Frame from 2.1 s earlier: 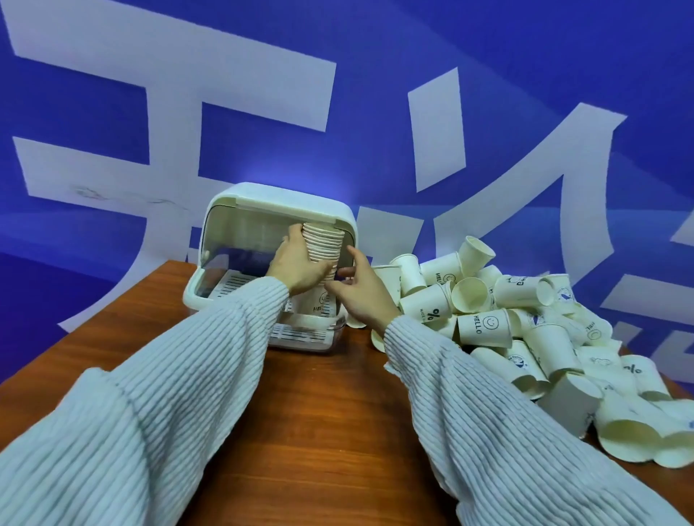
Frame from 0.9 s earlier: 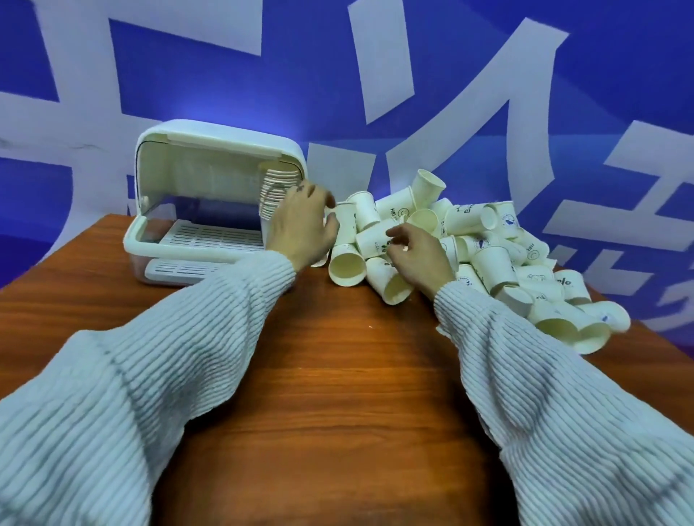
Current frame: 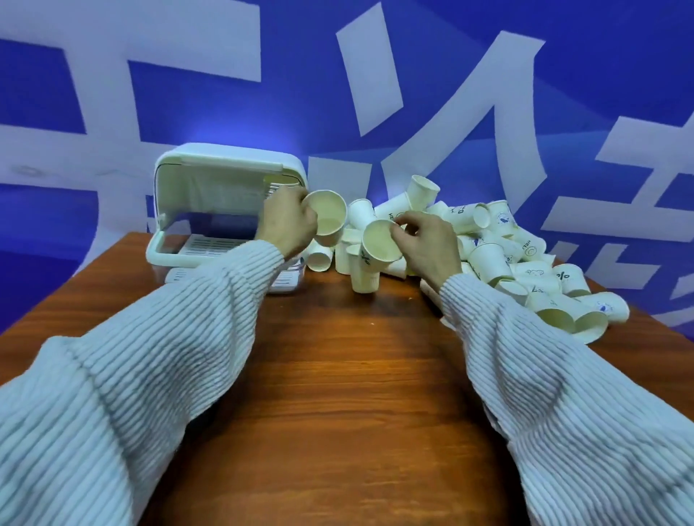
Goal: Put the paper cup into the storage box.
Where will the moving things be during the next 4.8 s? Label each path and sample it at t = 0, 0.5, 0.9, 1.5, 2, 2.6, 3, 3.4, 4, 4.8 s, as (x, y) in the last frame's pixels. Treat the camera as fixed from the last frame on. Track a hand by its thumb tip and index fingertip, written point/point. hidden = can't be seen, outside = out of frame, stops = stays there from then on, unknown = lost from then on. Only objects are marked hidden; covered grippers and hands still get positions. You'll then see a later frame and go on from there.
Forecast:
white paper cup: (325, 216) (226, 202) (246, 204) (287, 250) (280, 247) (280, 247) hidden hidden hidden hidden
white paper cup: (380, 245) (275, 229) (278, 258) hidden hidden hidden hidden hidden hidden hidden
paper cup with percent sign: (349, 252) (349, 252) (349, 252) (349, 252) (354, 242) (251, 164) (243, 188) (280, 239) stops
paper cup with percent sign: (364, 272) (364, 272) (364, 272) (364, 272) (386, 260) (286, 187) (263, 242) hidden hidden hidden
white paper cup: (319, 256) (319, 256) (319, 256) (319, 256) (319, 256) (319, 256) (319, 256) (319, 256) (329, 257) (352, 263)
left hand: (302, 210)/(309, 218) (198, 198)/(212, 183) (221, 191)/(230, 181) (274, 232)/(263, 227) (352, 250)/(353, 245) (240, 166)/(248, 164) (233, 188)/(241, 183) (286, 243)/(283, 251) (292, 237)/(286, 220) (367, 249)/(329, 225)
right hand: (394, 225)/(390, 227) (298, 218)/(297, 215) (298, 221)/(304, 225) (369, 238)/(371, 241) (393, 265)/(394, 266) (316, 195)/(311, 192) (291, 249)/(278, 252) (328, 220)/(323, 217) (324, 265)/(341, 243) (449, 264)/(438, 259)

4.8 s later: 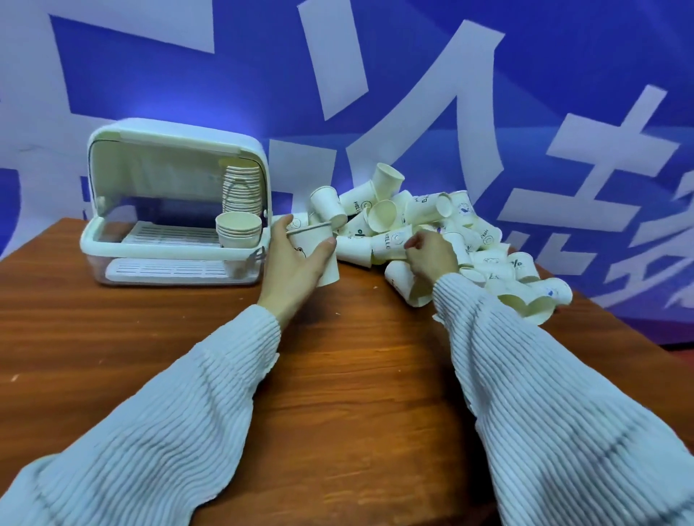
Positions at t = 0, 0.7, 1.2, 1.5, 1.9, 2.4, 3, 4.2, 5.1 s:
white paper cup: (316, 253) (193, 189) (162, 172) (169, 182) (206, 172) (237, 220) (237, 220) hidden hidden
HELLO smiley paper cup: (393, 244) (279, 186) (230, 188) (230, 226) (241, 223) hidden hidden hidden hidden
paper cup with bear print: hidden hidden hidden hidden (263, 233) (263, 233) (315, 254) (173, 166) (241, 215)
white paper cup: hidden hidden hidden hidden hidden hidden (397, 236) (234, 222) hidden
left hand: (332, 238)/(292, 212) (222, 185)/(178, 153) (191, 165)/(142, 138) (191, 172)/(140, 147) (232, 180)/(192, 144) (268, 222)/(239, 208) (312, 271)/(313, 259) (215, 179)/(162, 146) (339, 243)/(331, 225)
right hand: (413, 253)/(403, 248) (308, 190)/(309, 179) (254, 181)/(239, 174) (245, 230)/(230, 229) (259, 227)/(251, 212) (333, 232)/(332, 221) (364, 252)/(358, 247) (248, 228)/(229, 219) (345, 269)/(371, 273)

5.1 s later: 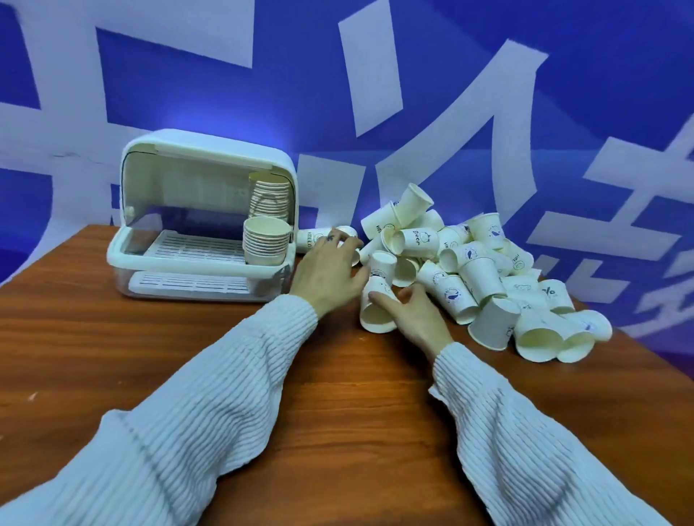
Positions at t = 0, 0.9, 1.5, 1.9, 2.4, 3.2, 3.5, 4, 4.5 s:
white paper cup: hidden (415, 298) (291, 226) (190, 170) (237, 172) (264, 224) stops
paper cup with percent sign: (377, 305) (437, 294) (376, 258) (281, 193) (262, 225) hidden hidden hidden hidden
paper cup with blue logo: (494, 322) (494, 322) (494, 322) (494, 322) (494, 322) (494, 322) (494, 322) (500, 324) (470, 253)
white paper cup: (538, 335) (538, 335) (538, 335) (538, 335) (538, 335) (538, 335) (539, 335) (530, 335) (525, 312)
left hand: (366, 264)/(357, 245) (409, 314)/(434, 271) (315, 254)/(286, 209) (218, 162)/(162, 138) (254, 171)/(216, 141) (438, 293)/(429, 260) (509, 330)/(500, 295) (527, 328)/(501, 304) (484, 273)/(448, 249)
right hand: (370, 292)/(396, 296) (427, 282)/(436, 279) (398, 247)/(409, 236) (270, 173)/(293, 158) (242, 246)/(265, 192) (458, 296)/(463, 271) (533, 345)/(567, 317) (518, 350)/(539, 324) (521, 320)/(561, 300)

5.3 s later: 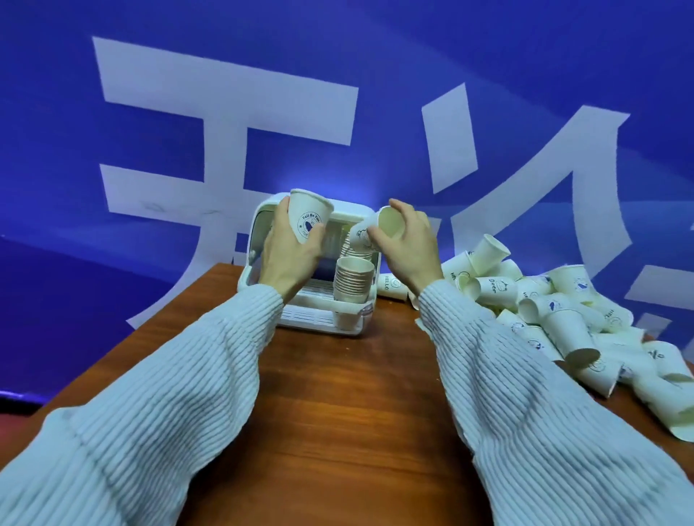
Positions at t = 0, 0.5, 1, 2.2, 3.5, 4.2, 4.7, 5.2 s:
paper cup with blue logo: (309, 217) (317, 229) (360, 238) (356, 263) (356, 263) hidden hidden hidden
white paper cup: (376, 228) (354, 265) hidden hidden hidden hidden hidden hidden
paper cup with blue logo: (461, 320) (461, 320) (461, 320) (467, 322) (423, 281) (318, 224) (344, 215) (357, 229)
white paper cup: (571, 336) (571, 336) (571, 336) (571, 336) (524, 291) (356, 253) (357, 261) hidden
left hand: (321, 225)/(295, 200) (330, 239)/(298, 205) (372, 251)/(348, 212) (459, 353)/(433, 308) (445, 289)/(408, 254) (336, 224)/(300, 203) (359, 221)/(329, 194) (369, 236)/(348, 205)
right hand: (371, 228)/(389, 202) (340, 288)/(352, 246) (365, 293)/(385, 242) (469, 320)/(488, 318) (507, 293)/(540, 271) (343, 261)/(357, 237) (334, 279)/(363, 244) (333, 277)/(369, 243)

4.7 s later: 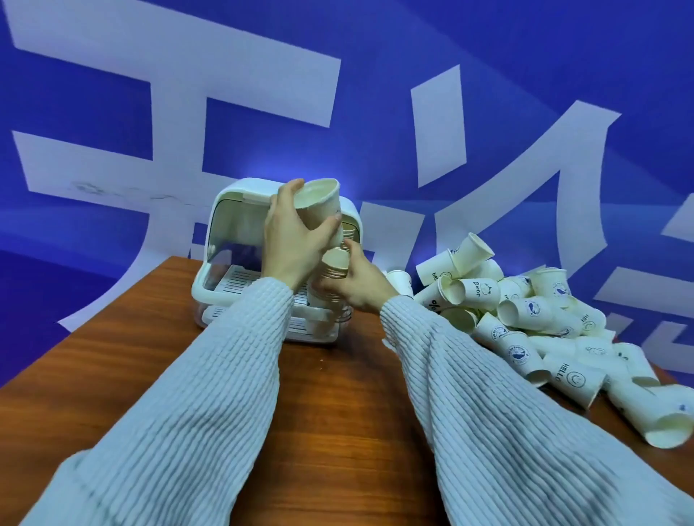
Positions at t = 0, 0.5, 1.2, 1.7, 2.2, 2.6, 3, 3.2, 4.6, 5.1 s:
paper cup with blue logo: (320, 209) (335, 226) (342, 263) (340, 260) (340, 260) (340, 260) (340, 260) (340, 260) hidden hidden
paper cup with blue logo: (524, 359) (524, 359) (524, 359) (524, 359) (517, 354) (489, 365) (501, 380) (502, 374) (307, 204) (342, 258)
HELLO smiley paper cup: (574, 380) (574, 380) (574, 380) (574, 380) (574, 380) (574, 380) (554, 378) (557, 366) (331, 258) hidden
stack of nested paper cups: (326, 289) (326, 289) (326, 289) (326, 289) (326, 289) (326, 289) (326, 289) (326, 289) (326, 289) (338, 280)
left hand: (338, 217)/(303, 184) (348, 235)/(325, 198) (358, 275)/(342, 252) (449, 322)/(444, 302) (498, 368)/(499, 346) (508, 352)/(473, 335) (518, 371)/(485, 339) (518, 366)/(484, 333) (317, 201)/(287, 174) (352, 277)/(322, 219)
right hand: (307, 283)/(340, 242) (306, 280)/(347, 240) (316, 290)/(341, 250) (451, 332)/(459, 310) (512, 368)/(532, 337) (505, 368)/(510, 347) (540, 382)/(585, 365) (547, 374)/(591, 367) (317, 289)/(329, 236) (316, 302)/(347, 251)

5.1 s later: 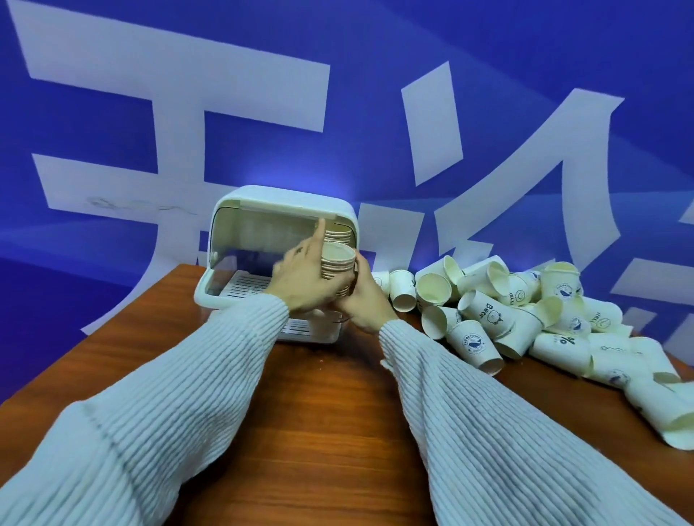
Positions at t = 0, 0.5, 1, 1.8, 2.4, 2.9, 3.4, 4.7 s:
paper cup with blue logo: (475, 347) (475, 347) (475, 339) (513, 352) (410, 247) (328, 255) hidden hidden
paper cup with blue logo: (440, 321) (440, 321) (440, 321) (453, 328) (344, 213) (282, 197) (339, 239) hidden
stack of nested paper cups: (335, 280) (332, 276) (330, 281) (330, 281) (330, 281) (330, 281) (332, 274) (297, 256)
left hand: (349, 276)/(319, 221) (343, 290)/(315, 234) (415, 298)/(410, 263) (443, 331)/(443, 335) (329, 215)/(329, 220) (267, 199)/(267, 204) (338, 244)/(342, 241) (307, 252)/(276, 225)
right hand: (313, 303)/(345, 251) (322, 305)/(340, 259) (454, 330)/(485, 323) (490, 345)/(522, 330) (387, 256)/(425, 216) (313, 270)/(325, 231) (307, 273)/(346, 235) (369, 306)/(376, 268)

